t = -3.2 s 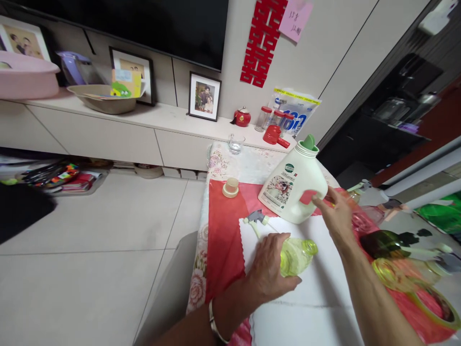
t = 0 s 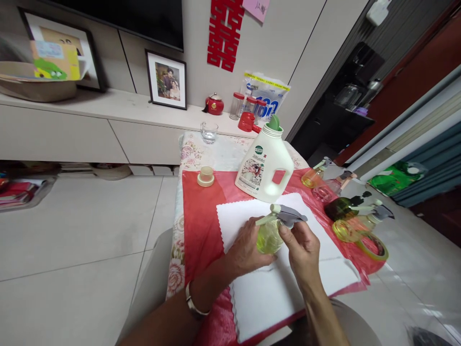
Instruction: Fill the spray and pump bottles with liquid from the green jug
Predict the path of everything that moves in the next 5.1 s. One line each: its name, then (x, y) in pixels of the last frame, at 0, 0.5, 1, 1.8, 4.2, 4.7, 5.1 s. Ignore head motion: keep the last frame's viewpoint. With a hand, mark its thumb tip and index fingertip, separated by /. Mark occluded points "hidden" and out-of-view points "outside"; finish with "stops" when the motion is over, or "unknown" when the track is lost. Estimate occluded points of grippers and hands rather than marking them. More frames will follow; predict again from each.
grey and green trigger spray head: (286, 214) (287, 212) (290, 213) (293, 214) (290, 214) (296, 215) (292, 212)
right hand: (280, 228)/(281, 222) (279, 227)/(279, 216) (282, 229)/(284, 217) (282, 227)/(283, 216) (278, 232)/(274, 216) (280, 231)/(274, 219) (269, 257)/(270, 212)

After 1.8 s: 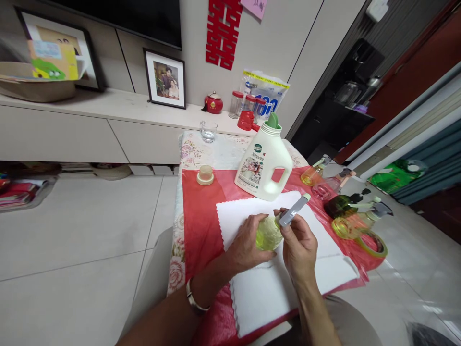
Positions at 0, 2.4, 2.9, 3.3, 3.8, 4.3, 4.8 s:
clear yellow spray bottle: (269, 234) (267, 234) (268, 234) (270, 233) (297, 215) (321, 195) (317, 198)
grey and green trigger spray head: (292, 211) (290, 211) (296, 212) (293, 209) (331, 193) (341, 183) (341, 183)
left hand: (270, 253)/(268, 218) (270, 251)/(267, 216) (267, 250)/(267, 217) (271, 252)/(259, 207) (267, 250)/(264, 213) (263, 242)/(267, 221) (261, 238)/(266, 222)
right hand: (281, 224)/(283, 214) (278, 229)/(273, 214) (279, 228)/(274, 216) (269, 254)/(269, 210) (292, 214)/(300, 201) (324, 186)/(331, 189) (323, 196)/(326, 199)

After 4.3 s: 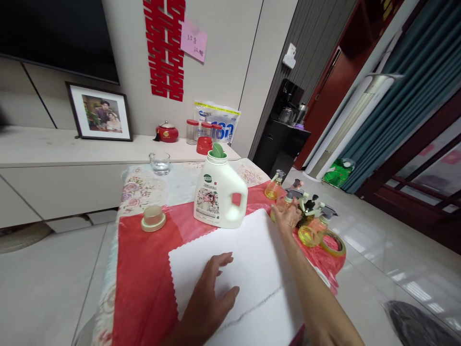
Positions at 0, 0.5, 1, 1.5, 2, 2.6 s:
left hand: (229, 288)/(231, 258) (227, 283)/(231, 259) (211, 272)/(220, 259) (211, 276)/(221, 261) (210, 272)/(216, 259) (226, 329)/(231, 313)
right hand: (283, 199)/(290, 200) (284, 209)/(288, 210) (271, 248)/(272, 243) (274, 258)/(272, 246) (281, 258)/(278, 244) (291, 261)/(285, 246)

